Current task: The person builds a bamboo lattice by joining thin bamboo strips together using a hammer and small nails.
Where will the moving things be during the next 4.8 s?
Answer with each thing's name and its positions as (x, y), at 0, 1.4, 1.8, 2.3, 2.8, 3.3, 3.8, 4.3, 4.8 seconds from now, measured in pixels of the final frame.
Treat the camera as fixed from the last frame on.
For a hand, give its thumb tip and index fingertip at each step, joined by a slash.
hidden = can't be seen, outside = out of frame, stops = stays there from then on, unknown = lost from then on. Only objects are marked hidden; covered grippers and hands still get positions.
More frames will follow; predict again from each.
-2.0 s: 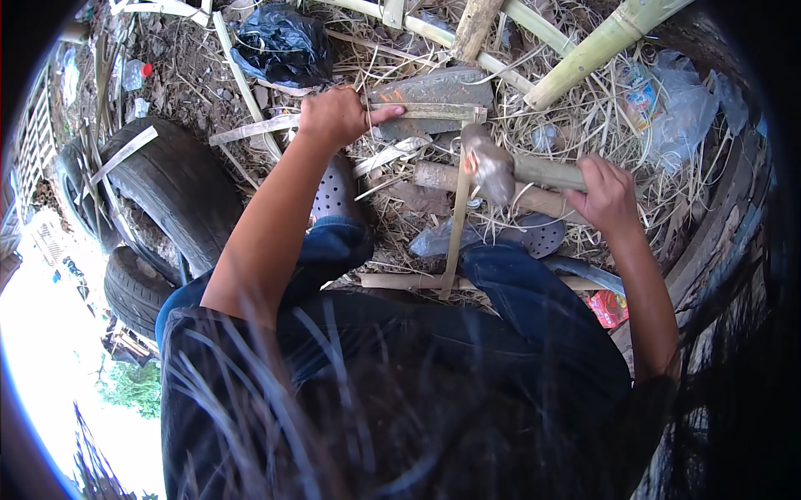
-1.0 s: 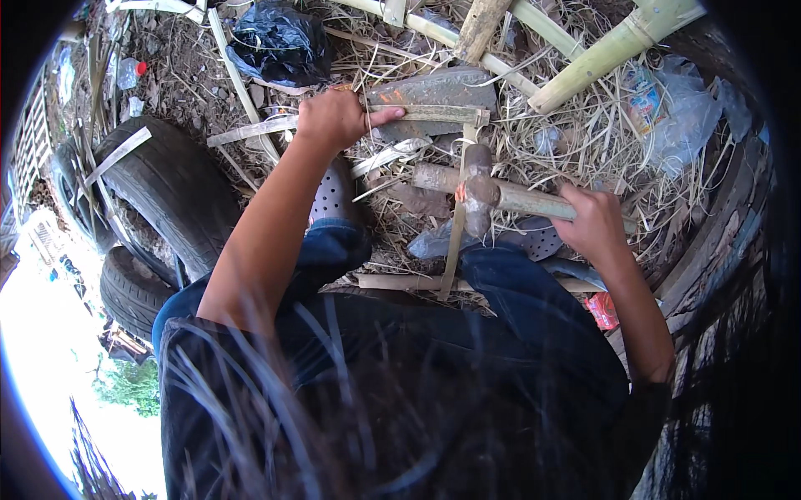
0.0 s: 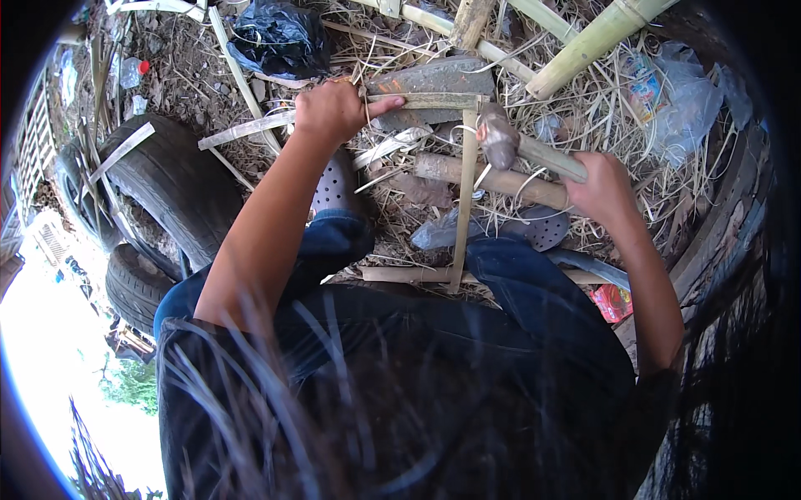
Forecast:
hammer with bamboo handle: (538, 151) (530, 159) (531, 158) (607, 182) (614, 194) stops
left hand: (404, 106)/(340, 115) (403, 103)/(342, 115) (404, 104)/(342, 117) (406, 106)/(354, 94) (286, 328)/(253, 250) (326, 402)/(304, 382) (275, 382)/(262, 343) (258, 372)/(256, 328) (290, 342)/(261, 296)
right hand: (572, 176)/(576, 174) (561, 181)/(565, 173) (562, 182)/(566, 173) (621, 204)/(627, 195) (600, 161)/(606, 139) (376, 180)/(379, 176) (282, 26)/(280, 26) (296, 29)/(299, 33) (346, 33)/(342, 44)

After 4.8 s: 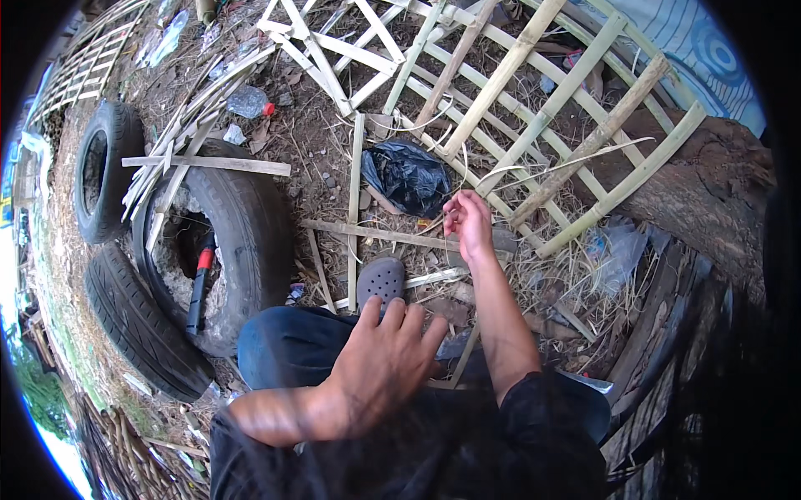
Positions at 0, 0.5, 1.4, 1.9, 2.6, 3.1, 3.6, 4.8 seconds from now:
long thin bamboo strip: (403, 237) (403, 237) (403, 237) (415, 239) stops
small nail: hidden (584, 251) (499, 245) (501, 251) (510, 256) stops
left hand: (431, 368)/(437, 325) (480, 351)/(486, 311) (471, 278)/(471, 255) (493, 257)/(492, 244) (505, 264)/(509, 255) stops
right hand: (463, 194)/(456, 199) (583, 252)/(582, 259) (502, 247)/(503, 245) (506, 256)/(506, 253) (510, 259)/(511, 256) (510, 260)/(513, 257) (510, 259)/(514, 260) (509, 257)/(506, 259)

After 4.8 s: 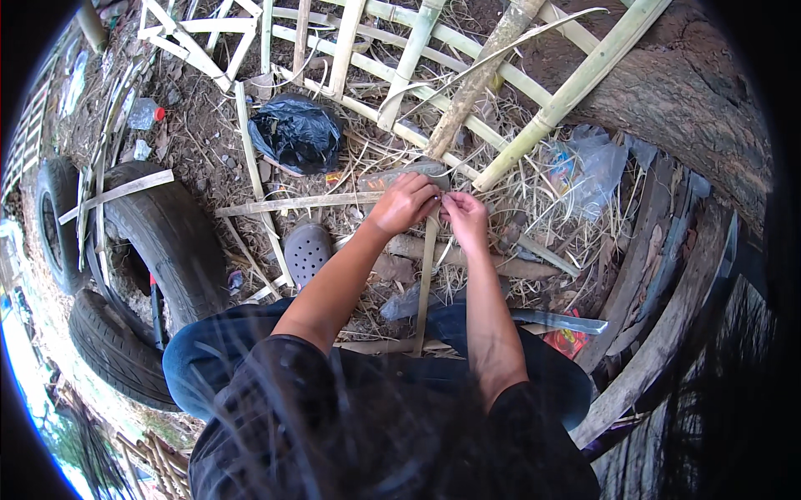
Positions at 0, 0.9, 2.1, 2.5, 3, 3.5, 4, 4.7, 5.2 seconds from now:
small nail: (442, 195) hidden hidden (428, 194) (430, 196) (432, 197) (434, 198) (425, 197) (418, 197)
left hand: (432, 203)/(436, 192) (431, 200)/(429, 193) (423, 204)/(420, 198) (424, 202)/(422, 195) (430, 210)/(428, 204) (432, 202)/(428, 198) (429, 201)/(425, 196) (417, 204)/(413, 199) (408, 204)/(405, 198)
right hand: (444, 195)/(444, 197) (438, 195)/(439, 209) (437, 210)/(452, 194) (432, 200)/(430, 196) (437, 215)/(448, 203) (438, 208)/(441, 205) (435, 206)/(437, 199) (426, 206)/(425, 189) (421, 206)/(426, 194)

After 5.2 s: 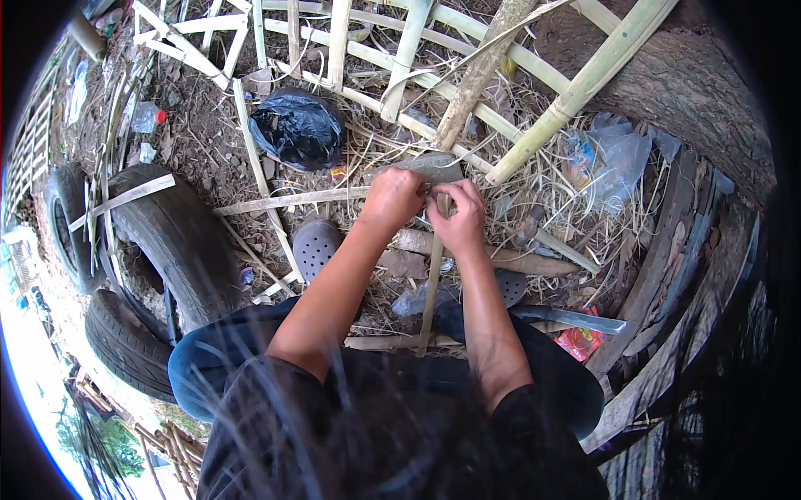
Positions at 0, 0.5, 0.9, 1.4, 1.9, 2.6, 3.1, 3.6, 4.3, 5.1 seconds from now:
hammer with bamboo handle: (557, 245) (557, 245) (557, 245) (557, 245) (557, 245) (564, 253) (472, 240) (464, 236) (461, 229) (460, 228)
right hand: (432, 200)/(437, 187) (421, 202)/(426, 198) (420, 205)/(427, 204) (450, 196)/(457, 197) (577, 236)/(580, 229) (563, 265)/(573, 258) (485, 259)/(494, 243) (481, 254)/(489, 240) stops

